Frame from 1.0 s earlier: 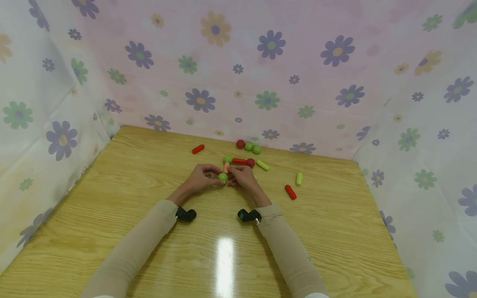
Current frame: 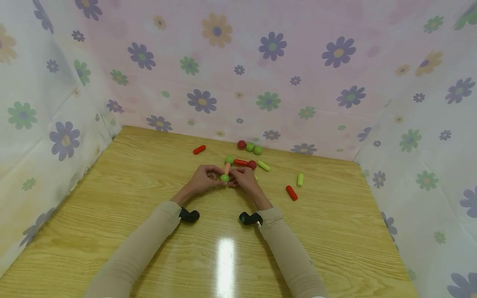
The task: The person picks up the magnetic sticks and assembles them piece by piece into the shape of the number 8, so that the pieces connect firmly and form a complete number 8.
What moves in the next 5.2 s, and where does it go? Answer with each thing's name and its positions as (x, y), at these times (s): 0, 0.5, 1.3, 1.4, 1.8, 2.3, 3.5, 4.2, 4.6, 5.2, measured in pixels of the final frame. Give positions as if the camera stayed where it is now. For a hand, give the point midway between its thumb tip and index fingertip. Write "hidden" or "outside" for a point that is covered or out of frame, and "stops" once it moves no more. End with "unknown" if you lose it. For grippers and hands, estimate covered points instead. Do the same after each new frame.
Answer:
right hand: (233, 173) (237, 174) (250, 186) (252, 187) (264, 177) (264, 173) (261, 178) (263, 175) (265, 174) (263, 177)

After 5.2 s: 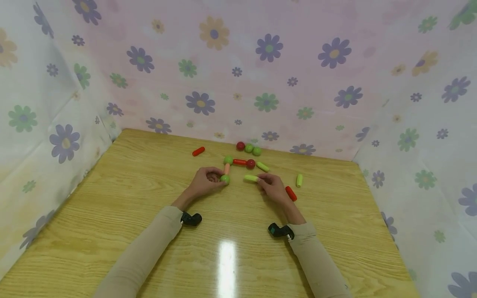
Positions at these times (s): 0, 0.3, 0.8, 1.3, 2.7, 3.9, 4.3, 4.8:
yellow-green magnetic stick: (250, 178) (249, 178) (241, 177) (238, 179) stops
right hand: (262, 178) (259, 179) (251, 177) (248, 180) (248, 180) (248, 181) (258, 169) (265, 147)

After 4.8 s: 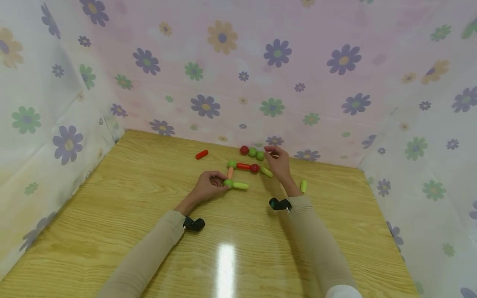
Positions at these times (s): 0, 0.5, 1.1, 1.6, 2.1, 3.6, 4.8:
green magnetic ball: (260, 156) (260, 155) (262, 155) (268, 152) (263, 169) (254, 187) (254, 189)
right hand: (269, 151) (266, 153) (269, 155) (273, 153) (268, 167) (260, 189) (259, 189)

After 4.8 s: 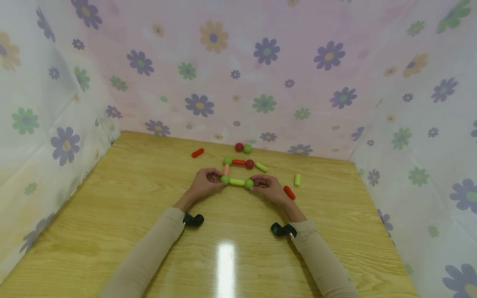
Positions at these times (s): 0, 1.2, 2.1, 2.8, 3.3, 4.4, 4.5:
yellow-green magnetic stick: (262, 167) (261, 167) (260, 165) (261, 164) (254, 165) (251, 169) (251, 170)
right hand: (255, 184) (268, 163) (268, 168) (267, 166) (260, 169) (256, 172) (256, 172)

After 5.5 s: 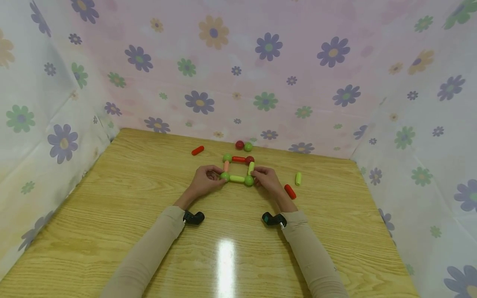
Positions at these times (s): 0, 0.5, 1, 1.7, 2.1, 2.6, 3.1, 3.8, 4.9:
left hand: (229, 178) (229, 178) (230, 177) (230, 176) (229, 175) (224, 170) (215, 165) (194, 157) (199, 150)

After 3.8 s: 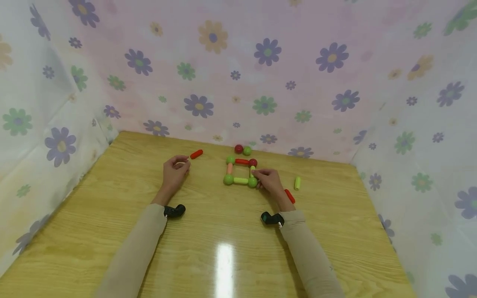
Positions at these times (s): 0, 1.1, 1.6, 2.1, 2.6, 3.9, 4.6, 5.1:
red magnetic stick: (196, 154) (197, 154) (198, 154) (194, 159) (192, 159) (209, 181) (222, 189) (227, 191)
left hand: (193, 160) (198, 154) (198, 154) (195, 156) (194, 155) (216, 180) (230, 187) (234, 189)

